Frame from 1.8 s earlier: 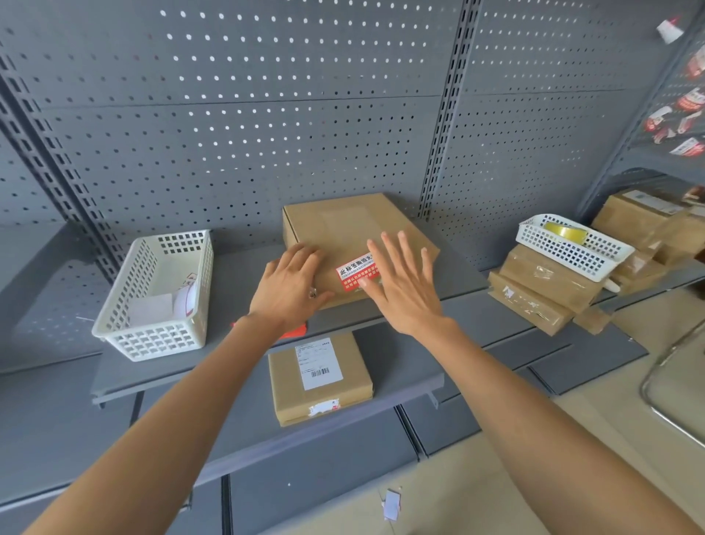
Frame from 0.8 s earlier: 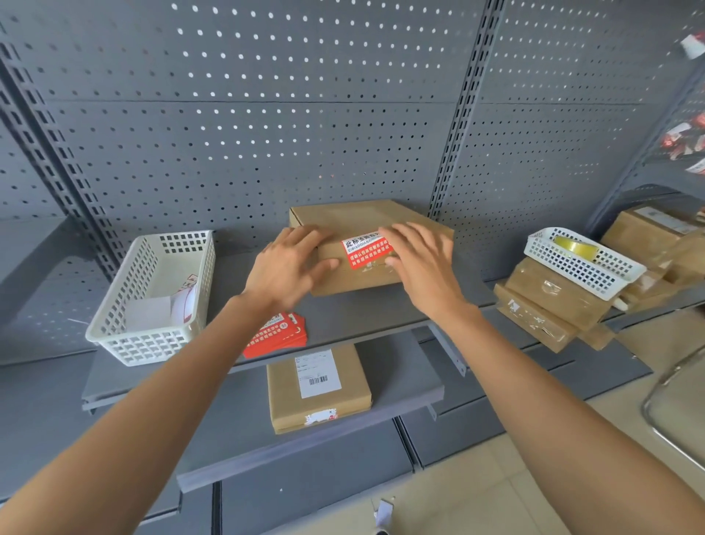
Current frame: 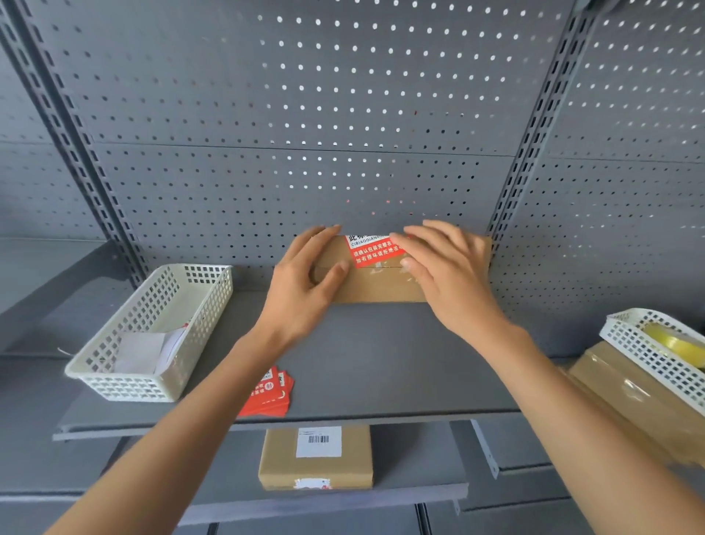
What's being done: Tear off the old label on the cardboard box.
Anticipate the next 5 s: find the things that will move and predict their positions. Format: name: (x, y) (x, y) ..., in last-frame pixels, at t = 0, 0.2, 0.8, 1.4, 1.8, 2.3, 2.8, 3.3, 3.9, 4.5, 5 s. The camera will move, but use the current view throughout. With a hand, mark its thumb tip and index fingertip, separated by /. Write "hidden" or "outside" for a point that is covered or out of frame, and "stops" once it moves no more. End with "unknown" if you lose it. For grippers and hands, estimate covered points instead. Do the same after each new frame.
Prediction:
large flat cardboard box: (397, 268) (397, 267) (392, 264) (389, 263) (389, 257) (385, 255) (384, 254) (386, 256) (381, 258) stops
red and white label: (376, 249) (374, 250) (365, 246) (363, 239) (354, 229) (354, 226) (356, 224) (354, 222) (357, 226) (361, 216) (375, 223)
left hand: (343, 260)/(337, 228) (347, 263)/(344, 231) (345, 259)/(344, 228) (344, 254)/(345, 223) (346, 246)/(345, 218) (346, 237)/(347, 212) (345, 233)/(345, 207) (345, 232)/(344, 205) (351, 237)/(360, 218) (357, 230)/(360, 230) (352, 227)/(348, 219)
right hand: (411, 254)/(398, 235) (408, 254)/(398, 237) (361, 259)/(366, 249) (368, 250)/(376, 257) (375, 237)/(367, 240) (359, 234)/(375, 239) (366, 232)/(376, 233) (371, 226)/(379, 231) (360, 224)/(375, 228) (366, 225)/(373, 230) (361, 236)/(365, 230)

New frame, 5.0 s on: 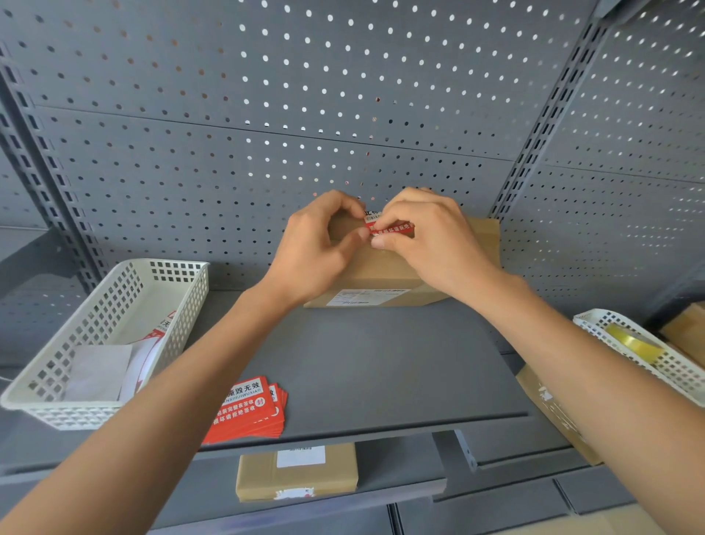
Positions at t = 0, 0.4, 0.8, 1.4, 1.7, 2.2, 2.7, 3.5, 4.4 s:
large flat cardboard box: (399, 263) (397, 261) (397, 264) (397, 265) (397, 263) (399, 261) (400, 261) (401, 262) (412, 268)
red and white label: (388, 226) (373, 223) (369, 226) (370, 223) (384, 223) (395, 226) (378, 223) (382, 221) (398, 224)
left hand: (364, 230)/(360, 220) (358, 228)/(377, 215) (355, 227)/(374, 218) (361, 227)/(376, 216) (373, 226)/(380, 221) (375, 223)/(379, 227) (379, 234)/(374, 213) (375, 231)/(375, 218) (373, 221)/(375, 223)
right hand: (373, 240)/(376, 233) (377, 227)/(385, 238) (383, 216)/(392, 234) (386, 209)/(395, 228) (388, 218)/(390, 224) (381, 236)/(386, 229) (393, 222)/(395, 230) (399, 210)/(402, 217) (406, 228)/(416, 229)

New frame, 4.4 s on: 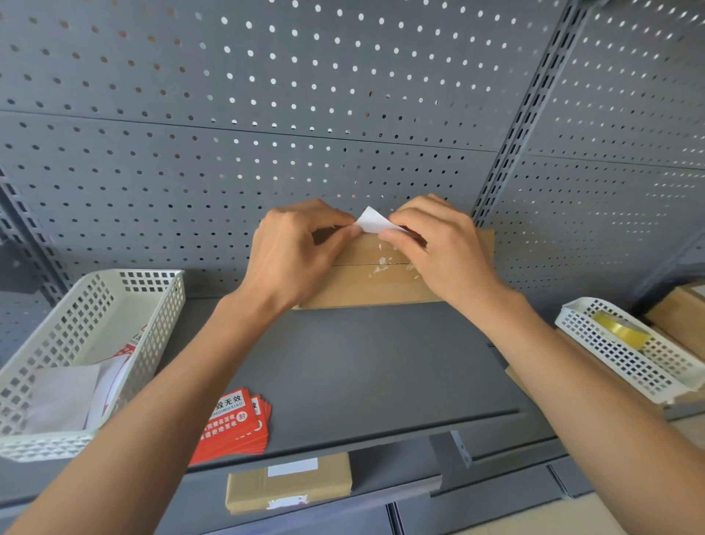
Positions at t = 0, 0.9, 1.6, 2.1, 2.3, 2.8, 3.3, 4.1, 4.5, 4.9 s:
large flat cardboard box: (394, 269) (392, 303) (372, 331) (370, 333) (370, 334) (368, 335) (368, 336) (367, 335) (367, 337) (378, 337)
red and white label: (378, 223) (365, 257) (353, 382) (348, 379) (347, 373) (352, 366) (363, 359) (385, 341) (400, 331) (434, 300)
left hand: (351, 222)/(353, 224) (355, 325)/(335, 267) (329, 417)/(322, 372) (329, 419)/(319, 373) (329, 420)/(318, 373) (329, 417)/(310, 358) (329, 418)/(312, 359) (328, 417)/(314, 365) (327, 417)/(316, 365) (341, 391)/(330, 338)
right hand: (386, 228)/(397, 228) (384, 255)/(396, 260) (366, 379)/(374, 389) (367, 374)/(374, 383) (365, 371)/(377, 382) (366, 369)/(377, 381) (371, 362)/(382, 380) (392, 339)/(390, 351) (405, 328)/(409, 354) (440, 302)/(434, 302)

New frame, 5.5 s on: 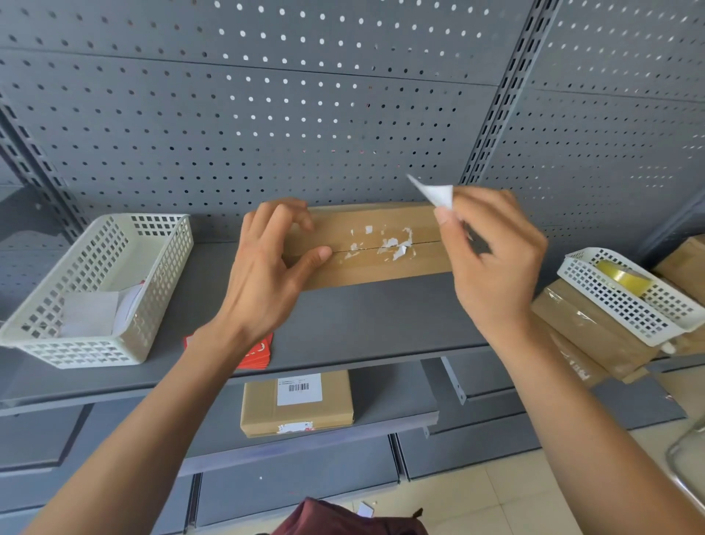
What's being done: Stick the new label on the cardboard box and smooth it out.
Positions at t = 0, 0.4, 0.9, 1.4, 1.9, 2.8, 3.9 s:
large flat cardboard box: (374, 245) (359, 233) (353, 221) (357, 201) (370, 199) (364, 199) (363, 201)
red and white label: (435, 193) (370, 213) (350, 209) (351, 185) (352, 188) (370, 194) (368, 199)
left hand: (326, 248)/(310, 234) (319, 233)/(319, 232) (319, 217)/(320, 215) (318, 176)/(330, 189) (317, 170)/(320, 187) (338, 175)/(332, 187) (336, 189)/(325, 188)
right hand: (454, 205)/(443, 209) (368, 213)/(356, 208) (351, 206)/(337, 203) (349, 183)/(335, 178) (389, 184)/(418, 135) (404, 186)/(402, 197) (402, 190)/(403, 200)

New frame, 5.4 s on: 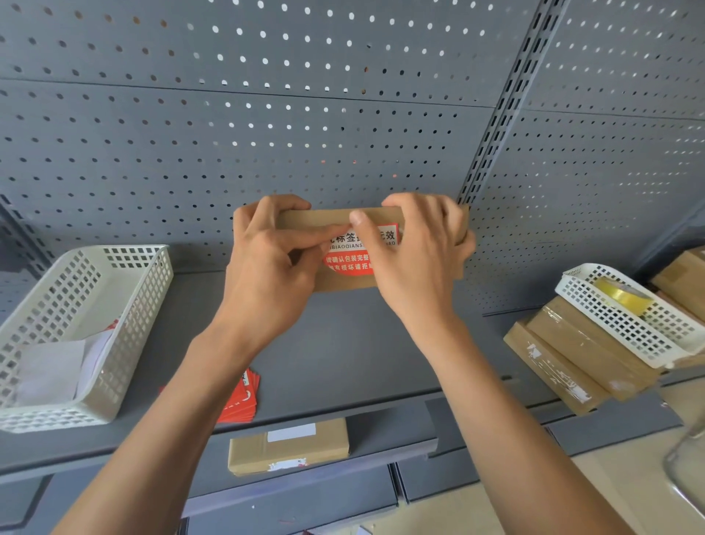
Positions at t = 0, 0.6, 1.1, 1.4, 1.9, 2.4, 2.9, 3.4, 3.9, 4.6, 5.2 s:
left hand: (320, 239)/(346, 218) (324, 243)/(350, 222) (332, 245)/(341, 223) (341, 252)/(343, 225) (335, 255)/(340, 222) (332, 286)/(340, 226) (341, 282)/(338, 227) (336, 281)/(339, 226) (345, 266)/(337, 217) (358, 264)/(339, 209) (343, 273)/(339, 210)
right hand: (356, 211)/(382, 211) (394, 214)/(384, 209) (411, 215)/(387, 201) (378, 224)/(384, 210) (396, 249)/(394, 202) (400, 279)/(388, 209) (354, 275)/(377, 202) (389, 278)/(399, 203) (379, 268)/(407, 198) (370, 255)/(406, 188) (373, 281)/(401, 188)

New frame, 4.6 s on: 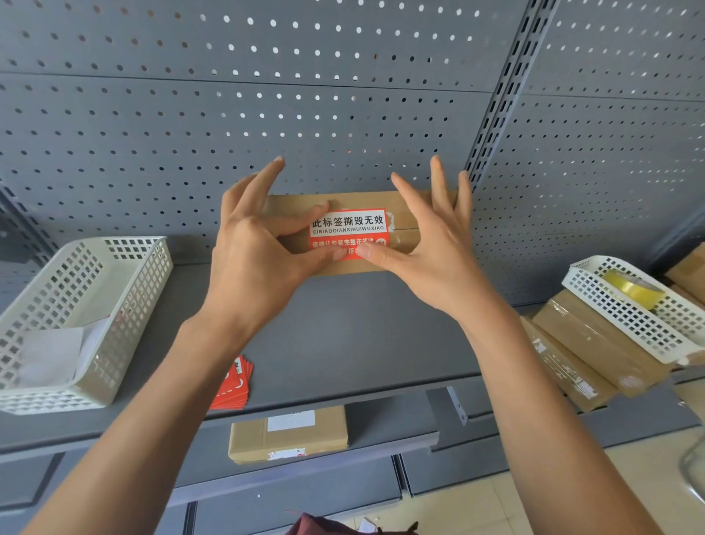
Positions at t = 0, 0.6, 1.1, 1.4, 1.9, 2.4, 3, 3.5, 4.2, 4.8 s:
red and white label: (349, 234) (349, 234) (349, 235) (349, 236) (349, 236) (348, 234) (346, 215) (344, 218) (347, 226) (345, 228)
left hand: (343, 251)/(325, 196) (329, 261)/(325, 197) (330, 259)/(324, 202) (333, 276)/(330, 208) (327, 232)/(323, 197) (315, 231)/(325, 193) (341, 225)/(295, 172) (320, 233)/(286, 178) (342, 242)/(287, 179) (308, 249)/(285, 183)
right hand: (356, 243)/(395, 175) (362, 269)/(390, 175) (349, 260)/(392, 172) (348, 261)/(397, 170) (365, 227)/(388, 176) (380, 224)/(392, 177) (363, 221)/(424, 164) (380, 225)/(427, 166) (371, 238)/(426, 172) (386, 239)/(426, 174)

